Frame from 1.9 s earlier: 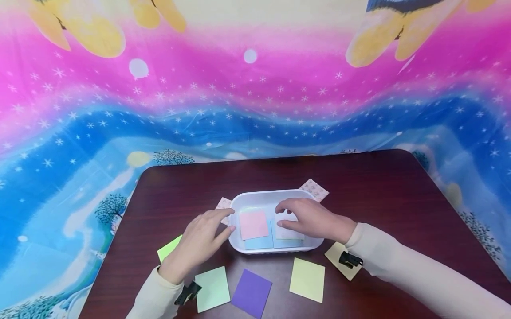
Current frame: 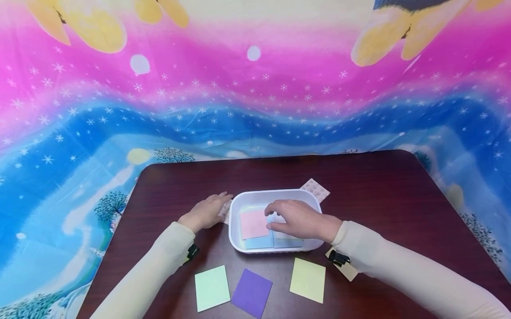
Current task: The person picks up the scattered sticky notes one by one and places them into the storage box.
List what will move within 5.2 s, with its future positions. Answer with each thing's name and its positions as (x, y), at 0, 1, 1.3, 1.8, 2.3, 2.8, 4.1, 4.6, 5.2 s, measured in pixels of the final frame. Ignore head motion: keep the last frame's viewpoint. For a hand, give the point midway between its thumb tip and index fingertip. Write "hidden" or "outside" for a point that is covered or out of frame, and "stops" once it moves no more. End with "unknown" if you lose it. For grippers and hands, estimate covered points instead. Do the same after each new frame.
pink patterned sticky note pad: (225, 211) (221, 215) (220, 216) (215, 207) (210, 201) (209, 195) (252, 219) (261, 227) (260, 232)
left hand: (231, 207) (226, 212) (222, 211) (213, 203) (209, 197) (207, 193) (248, 210) (261, 219) (262, 221)

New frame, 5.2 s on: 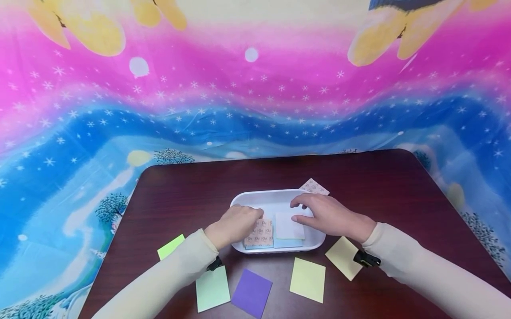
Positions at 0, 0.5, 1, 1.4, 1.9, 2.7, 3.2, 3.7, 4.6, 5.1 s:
left hand: (261, 222) (261, 223) (264, 215) (267, 215) (269, 220) (279, 222) (288, 223) (294, 228) stops
right hand: (295, 214) (295, 214) (295, 215) (301, 215) (308, 213) (321, 203) (330, 193) (331, 185) (320, 190) (327, 197)

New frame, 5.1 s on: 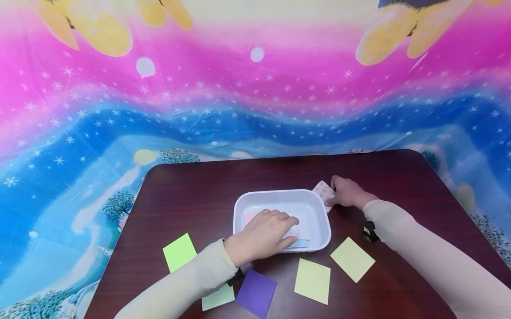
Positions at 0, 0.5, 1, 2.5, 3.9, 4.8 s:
pink patterned sticky note pad: (324, 195) (329, 195) (332, 189) (327, 180) (295, 208) (290, 217)
right hand: (333, 197) (336, 196) (341, 185) (335, 178) (301, 202) (294, 210)

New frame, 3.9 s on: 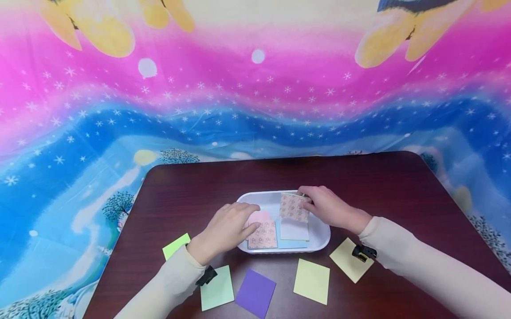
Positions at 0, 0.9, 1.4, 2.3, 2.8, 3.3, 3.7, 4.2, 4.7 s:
pink patterned sticky note pad: (295, 208) (289, 217) stops
right hand: (300, 202) (294, 210) (292, 215) (289, 209) (287, 215) (282, 220) (277, 225) (273, 228) (271, 228)

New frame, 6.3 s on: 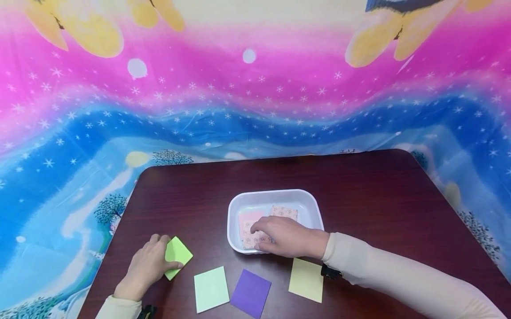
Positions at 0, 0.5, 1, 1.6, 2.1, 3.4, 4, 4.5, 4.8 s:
lime green sticky note pad: (176, 256) (178, 254) (180, 244) (187, 236) (195, 227) (235, 213) (251, 221) (253, 231) (253, 230)
left hand: (178, 255) (180, 249) (183, 245) (191, 234) (199, 226) (240, 215) (257, 225) (262, 230) (262, 229)
right hand: (255, 240) (252, 237) (250, 237) (253, 234) (257, 231) (276, 221) stops

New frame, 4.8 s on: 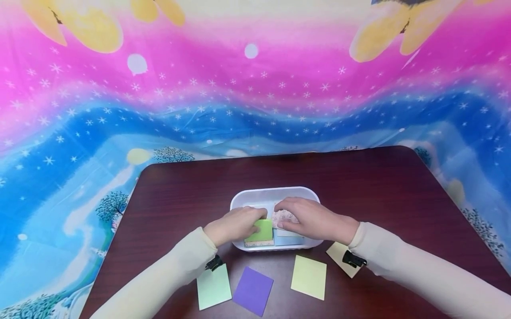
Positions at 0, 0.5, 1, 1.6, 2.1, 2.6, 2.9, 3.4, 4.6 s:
left hand: (264, 227) (265, 227) (264, 228) (268, 220) (274, 219) (283, 224) (289, 229) (299, 237) (312, 250)
right hand: (279, 219) (278, 218) (279, 219) (280, 219) (289, 217) (307, 215) (319, 213) (340, 213) (349, 249)

